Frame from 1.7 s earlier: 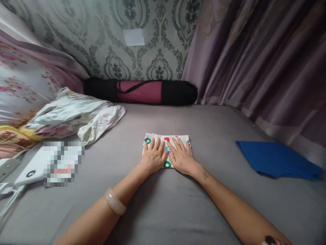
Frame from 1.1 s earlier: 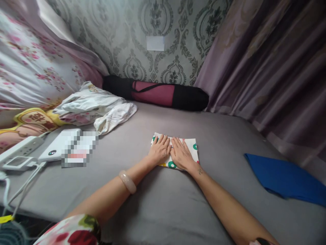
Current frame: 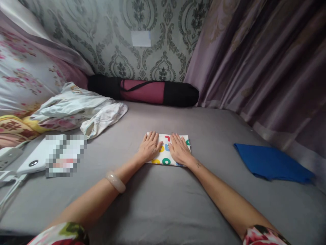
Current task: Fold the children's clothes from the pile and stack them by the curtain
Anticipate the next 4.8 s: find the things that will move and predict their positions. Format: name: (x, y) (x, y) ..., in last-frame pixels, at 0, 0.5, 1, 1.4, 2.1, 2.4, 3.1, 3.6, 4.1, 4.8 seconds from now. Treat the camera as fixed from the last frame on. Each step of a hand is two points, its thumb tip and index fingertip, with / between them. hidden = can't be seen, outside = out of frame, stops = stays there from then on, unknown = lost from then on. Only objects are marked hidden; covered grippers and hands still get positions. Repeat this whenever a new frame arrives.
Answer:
left hand: (162, 142)/(158, 135) (156, 142)/(153, 134) (159, 144)/(157, 137) (157, 144)/(156, 137) (165, 144)/(165, 137) (163, 143)/(160, 135) (160, 145)/(156, 136) (158, 147)/(154, 138) (156, 135)/(156, 132) (158, 134)/(157, 131)
right hand: (170, 144)/(171, 136) (176, 144)/(179, 136) (164, 145)/(167, 135) (160, 148)/(163, 137) (167, 147)/(166, 137) (171, 145)/(172, 136) (176, 146)/(178, 137) (178, 151)/(180, 141) (178, 137)/(176, 135) (180, 139)/(179, 134)

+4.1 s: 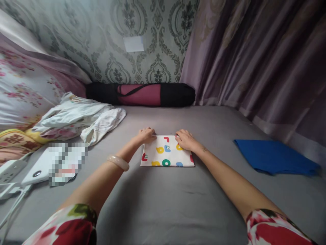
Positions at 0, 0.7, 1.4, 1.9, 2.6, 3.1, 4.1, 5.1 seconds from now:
white garment with colorful letter print: (167, 150) (168, 149) (171, 124) (167, 144) stops
left hand: (155, 137)/(155, 134) (157, 136)/(155, 133) (152, 118)/(155, 115) (143, 158)/(156, 156) (166, 140)/(165, 133) (167, 139)/(166, 132) (163, 138)/(161, 133) (146, 133)/(150, 131)
right hand: (176, 137)/(175, 135) (179, 139)/(177, 134) (189, 120)/(182, 118) (192, 160)/(178, 155) (168, 142)/(167, 132) (169, 140)/(168, 132) (174, 138)/(177, 132) (158, 142)/(160, 134)

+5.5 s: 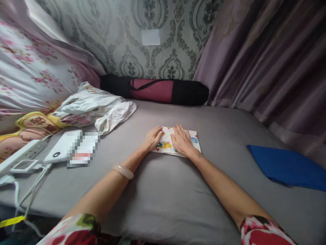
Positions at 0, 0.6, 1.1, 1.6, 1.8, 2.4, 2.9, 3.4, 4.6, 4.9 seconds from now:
white garment with colorful letter print: (175, 142) (175, 142) (175, 142) (176, 142) (176, 142) (175, 143) (191, 144) (274, 157) (300, 167) (303, 169)
left hand: (162, 132)/(163, 128) (166, 138)/(166, 132) (161, 136)/(158, 130) (159, 138)/(155, 140) (159, 139)/(156, 140) unknown
right hand: (172, 136)/(174, 128) (183, 137)/(187, 130) (194, 135)/(193, 131) (194, 141)/(197, 145) (192, 142)/(195, 145) (194, 139)/(194, 140) (206, 144)/(208, 143) (295, 161)/(288, 149) (324, 173)/(310, 165) (304, 161)/(301, 154)

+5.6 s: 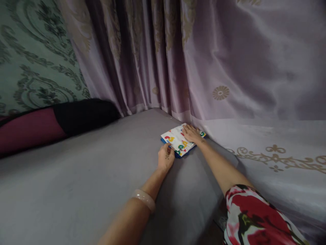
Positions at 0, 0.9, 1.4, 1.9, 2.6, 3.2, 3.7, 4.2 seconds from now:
left hand: (172, 149)/(172, 145) (167, 149)/(168, 145) (163, 148)/(166, 147) (178, 151)/(180, 146) (171, 147)/(174, 143) (159, 152)/(162, 145) (95, 177)/(103, 170) (11, 225)/(30, 213)
right hand: (182, 129)/(182, 126) (169, 136)/(168, 132) (164, 141)/(161, 137) (183, 128)/(183, 125) (176, 135)/(175, 130) (171, 142)/(170, 136) unknown

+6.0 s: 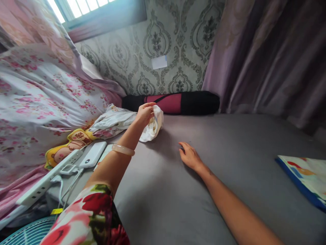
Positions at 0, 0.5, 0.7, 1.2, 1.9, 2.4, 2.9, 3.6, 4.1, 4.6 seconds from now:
white baby jacket with blue trim: (153, 124) (178, 123) (182, 122) (185, 129) (189, 145) (191, 146) (189, 148) (181, 136) (180, 139) (183, 141)
left hand: (154, 110)/(156, 104) (181, 109)/(179, 89) (186, 108)/(184, 87) (163, 109)/(165, 105) (172, 130)/(172, 127) (175, 134)/(175, 132) (174, 132)/(173, 132) (161, 116)/(160, 117) (156, 101)/(156, 104) (160, 108)/(160, 111)
right hand: (181, 150)/(177, 143) (183, 137)/(186, 137) (187, 135)/(189, 136) (207, 121)/(212, 123) (208, 131)/(209, 133) (208, 131)/(210, 139) (207, 131)/(210, 140) (208, 123)/(209, 128) (214, 110)/(213, 113) (218, 114)/(217, 117)

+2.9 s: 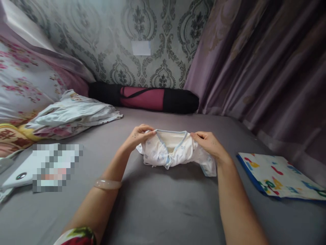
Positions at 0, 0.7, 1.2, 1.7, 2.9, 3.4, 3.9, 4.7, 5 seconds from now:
white baby jacket with blue trim: (171, 150) (165, 141) (164, 146) (169, 149) (171, 126) (168, 132) (164, 149) (163, 180) (163, 168)
left hand: (156, 132)/(155, 133) (143, 116)/(141, 117) (137, 97)/(137, 100) (143, 107)/(142, 109) (145, 95)/(148, 98) (147, 100)/(145, 102) (119, 104)/(122, 101) (149, 141)/(147, 143) (150, 135)/(149, 136)
right hand: (190, 133)/(191, 141) (197, 129)/(195, 132) (206, 116)/(202, 117) (210, 121)/(205, 122) (210, 111)/(200, 110) (196, 105)/(194, 107) (224, 120)/(214, 114) (180, 145)/(180, 147) (179, 139)/(180, 141)

